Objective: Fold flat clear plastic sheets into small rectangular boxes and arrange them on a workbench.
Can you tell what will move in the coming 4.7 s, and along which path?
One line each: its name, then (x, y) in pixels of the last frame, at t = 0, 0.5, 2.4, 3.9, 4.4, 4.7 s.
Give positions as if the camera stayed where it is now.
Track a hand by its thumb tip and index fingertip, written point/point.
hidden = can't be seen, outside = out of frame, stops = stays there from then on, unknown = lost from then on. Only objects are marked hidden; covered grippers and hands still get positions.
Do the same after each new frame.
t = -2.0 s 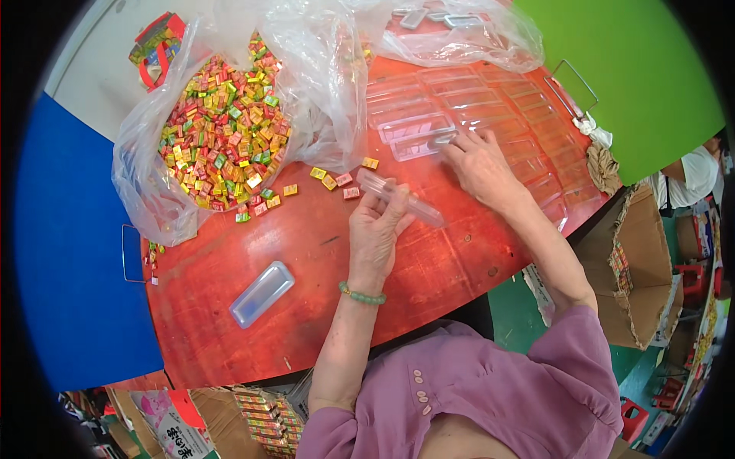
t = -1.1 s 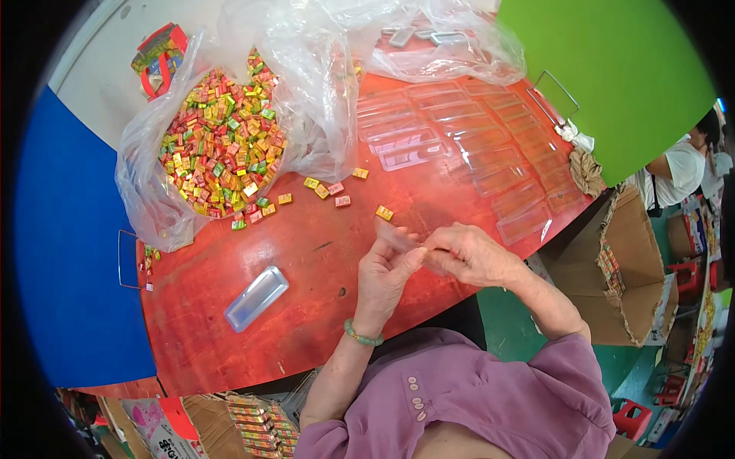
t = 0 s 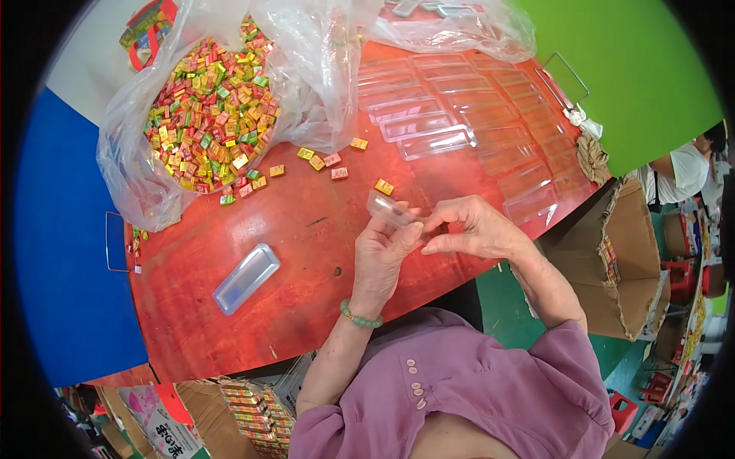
clear plastic tray: hidden hidden (443, 212) (456, 194) stops
nested clear plastic trays: (402, 217) (412, 235) (396, 233) (453, 214) (463, 209) (463, 209)
stack of clear plastic trays: (246, 279) (246, 279) (246, 279) (253, 270) (294, 276) (361, 286)
left hand: (411, 227)/(405, 204) (421, 249)/(413, 220) (416, 256)/(408, 222) (266, 283)/(237, 251) (318, 288)/(293, 261) (347, 277)/(363, 265)
right hand: (430, 245)/(427, 236) (434, 258)/(431, 251) (452, 247)/(451, 243) (481, 231)/(478, 220) (438, 272)/(439, 252) (387, 332)/(392, 302)

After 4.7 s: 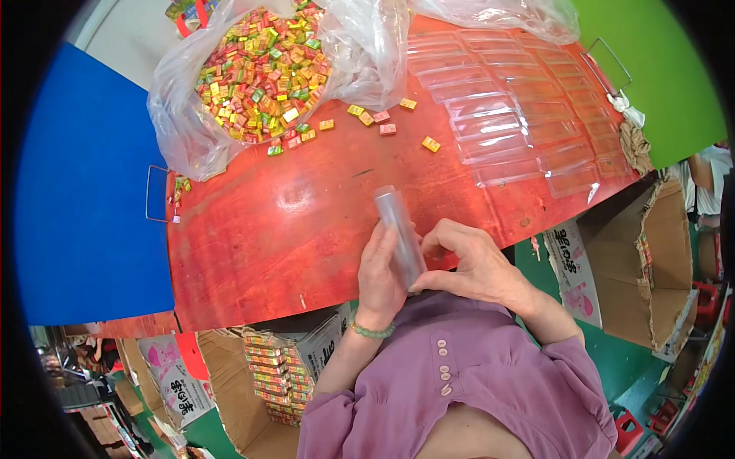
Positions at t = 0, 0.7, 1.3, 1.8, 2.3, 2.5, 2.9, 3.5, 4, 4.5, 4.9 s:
stack of clear plastic trays: (400, 238) (432, 254) (447, 260) (449, 245) (446, 245) (447, 245) (452, 250) (443, 250) (446, 246) (451, 242) (461, 241)
clear plastic tray: hidden hidden hidden (501, 204) (503, 202) (499, 215) (482, 247) (486, 249) (510, 203) (514, 192) (515, 192)
left hand: (387, 227)/(404, 219) (431, 269)/(432, 229) (447, 277)/(445, 241) (450, 260)/(444, 227) (450, 259)/(444, 225) (451, 258)/(445, 221) (462, 268)/(452, 227) (466, 264)/(457, 233) (435, 243)/(448, 218) (453, 254)/(453, 222) (468, 262)/(466, 228)
right hand: (421, 286)/(429, 256) (446, 270)/(435, 257) (453, 290)/(450, 287) (530, 228)/(525, 217) (535, 222)/(528, 208) (521, 235)/(517, 220) (491, 260)/(480, 258) (481, 278)/(477, 281) (531, 231)/(525, 217) (537, 218)/(530, 192) (467, 295)/(476, 277)

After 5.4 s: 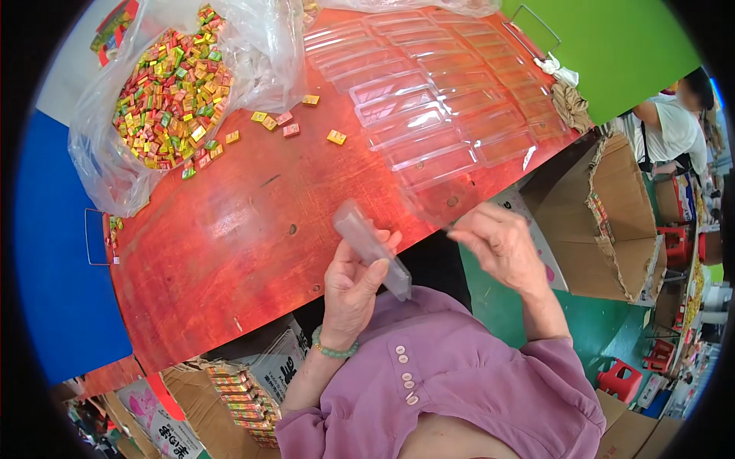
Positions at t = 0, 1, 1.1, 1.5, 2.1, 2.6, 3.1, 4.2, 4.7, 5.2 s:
stack of clear plastic trays: (372, 249) (379, 260) (362, 265) (279, 295) (281, 268) (261, 261) (207, 289) (174, 299) (183, 301) (186, 301)
clear plastic tray: (439, 209) (447, 195) stops
clear plastic tray: hidden hidden hidden hidden hidden hidden (186, 265) (156, 207) stops
left hand: (383, 263)/(371, 224) (397, 272)/(380, 239) (382, 278)/(364, 243) (295, 304)/(275, 269) (289, 275)/(276, 244) (279, 275)/(265, 242) (210, 292)/(197, 272) (177, 301)/(167, 283) (180, 302)/(174, 287) (175, 309)/(176, 287)
right hand: (463, 238)/(463, 230) (417, 303)/(413, 276) (398, 306)/(394, 286) (316, 309)/(316, 306) (357, 177)/(345, 168) (301, 300)/(298, 281) (213, 266)/(218, 262) (186, 312)/(195, 304) (169, 234)/(169, 234) (175, 233)/(176, 227)

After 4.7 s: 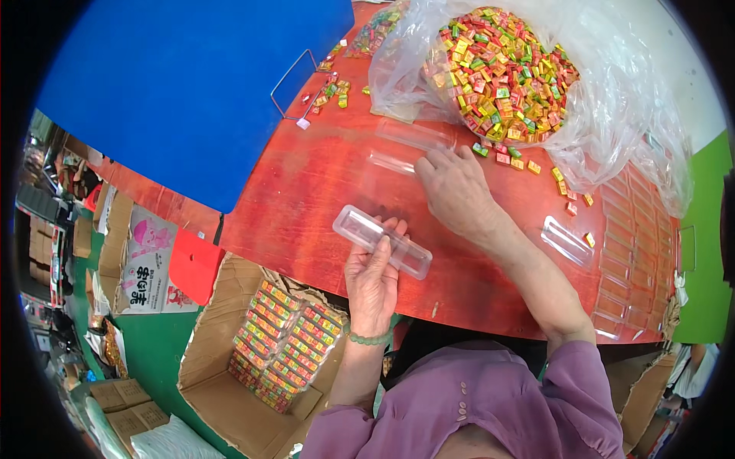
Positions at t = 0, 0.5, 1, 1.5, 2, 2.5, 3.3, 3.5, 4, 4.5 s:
stack of clear plastic trays: (382, 241) (385, 243) (389, 245) (392, 263) (377, 253) (380, 252) (358, 266) (363, 265) (367, 262) (357, 279)
clear plastic tray: hidden hidden hidden hidden (386, 214) (398, 181) stops
left hand: (384, 241)/(378, 219) (369, 240)/(381, 220) (388, 251)/(394, 224) (399, 279)/(393, 238) (383, 262)/(374, 231) (383, 258)/(376, 230) (356, 271)/(350, 244) (363, 272)/(355, 244) (375, 279)/(364, 243) (363, 289)/(357, 261)
right hand: (429, 178)/(429, 178) (417, 177)/(423, 174) (408, 282)/(418, 280) (415, 290)/(412, 293) (425, 236)/(427, 237) (421, 209)/(424, 206) (424, 237)/(425, 237) (420, 240)/(420, 236) (399, 302)/(402, 292) (420, 267)/(422, 267)

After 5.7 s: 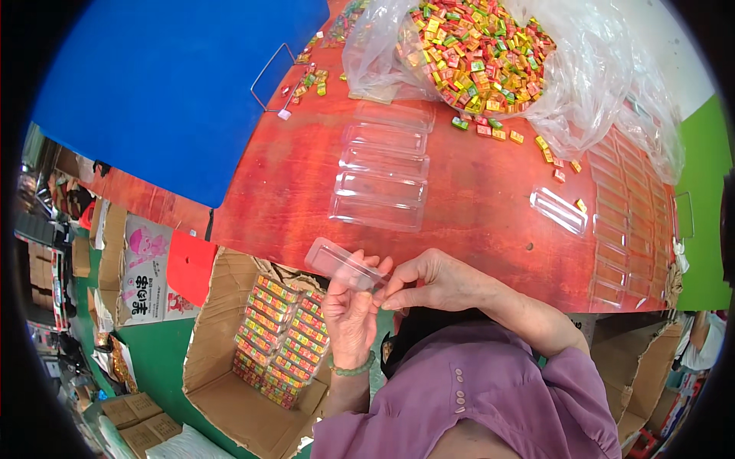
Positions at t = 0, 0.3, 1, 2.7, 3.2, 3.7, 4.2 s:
stack of clear plastic trays: (350, 271) (338, 261) (318, 254) (411, 257) (470, 215) (465, 182) (470, 184)
clear plastic tray: hidden hidden (389, 128) (473, 149) stops
left hand: (366, 292)/(355, 254) (359, 274)/(343, 243) (318, 255)/(321, 232) (424, 257)/(403, 232) (444, 267)/(431, 236) (420, 258)/(412, 233) (415, 251)/(415, 240)
right hand: (388, 306)/(387, 304) (378, 283)/(376, 281) (425, 145)/(427, 140) (450, 271)/(445, 252) (505, 211)/(503, 205) (493, 186)/(496, 177) (493, 192)/(493, 182)

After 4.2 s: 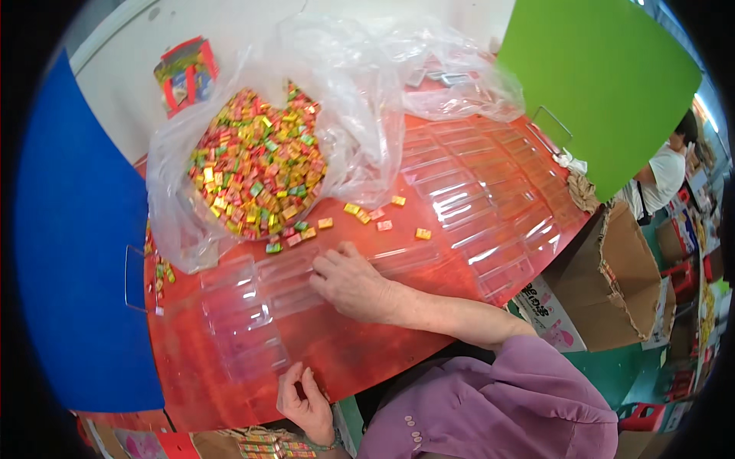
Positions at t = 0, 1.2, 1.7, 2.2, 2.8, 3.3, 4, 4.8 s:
stack of clear plastic trays: hidden (412, 73) (412, 73) (425, 81) (384, 312) (366, 356) (359, 382) (340, 397)
left hand: (302, 371)/(295, 363) (345, 365)/(339, 362) (341, 378)/(329, 374) (356, 376)/(341, 370) (391, 328)/(363, 300) (385, 360)/(359, 334) (377, 381)/(356, 361) (349, 400)/(335, 372)
right hand: (329, 287)/(323, 280) (415, 107)/(417, 105) (379, 96)/(377, 92) (427, 80)/(433, 84) (409, 298)/(407, 296) (405, 370)/(396, 357) (386, 376)/(387, 376) (344, 327)/(337, 321)

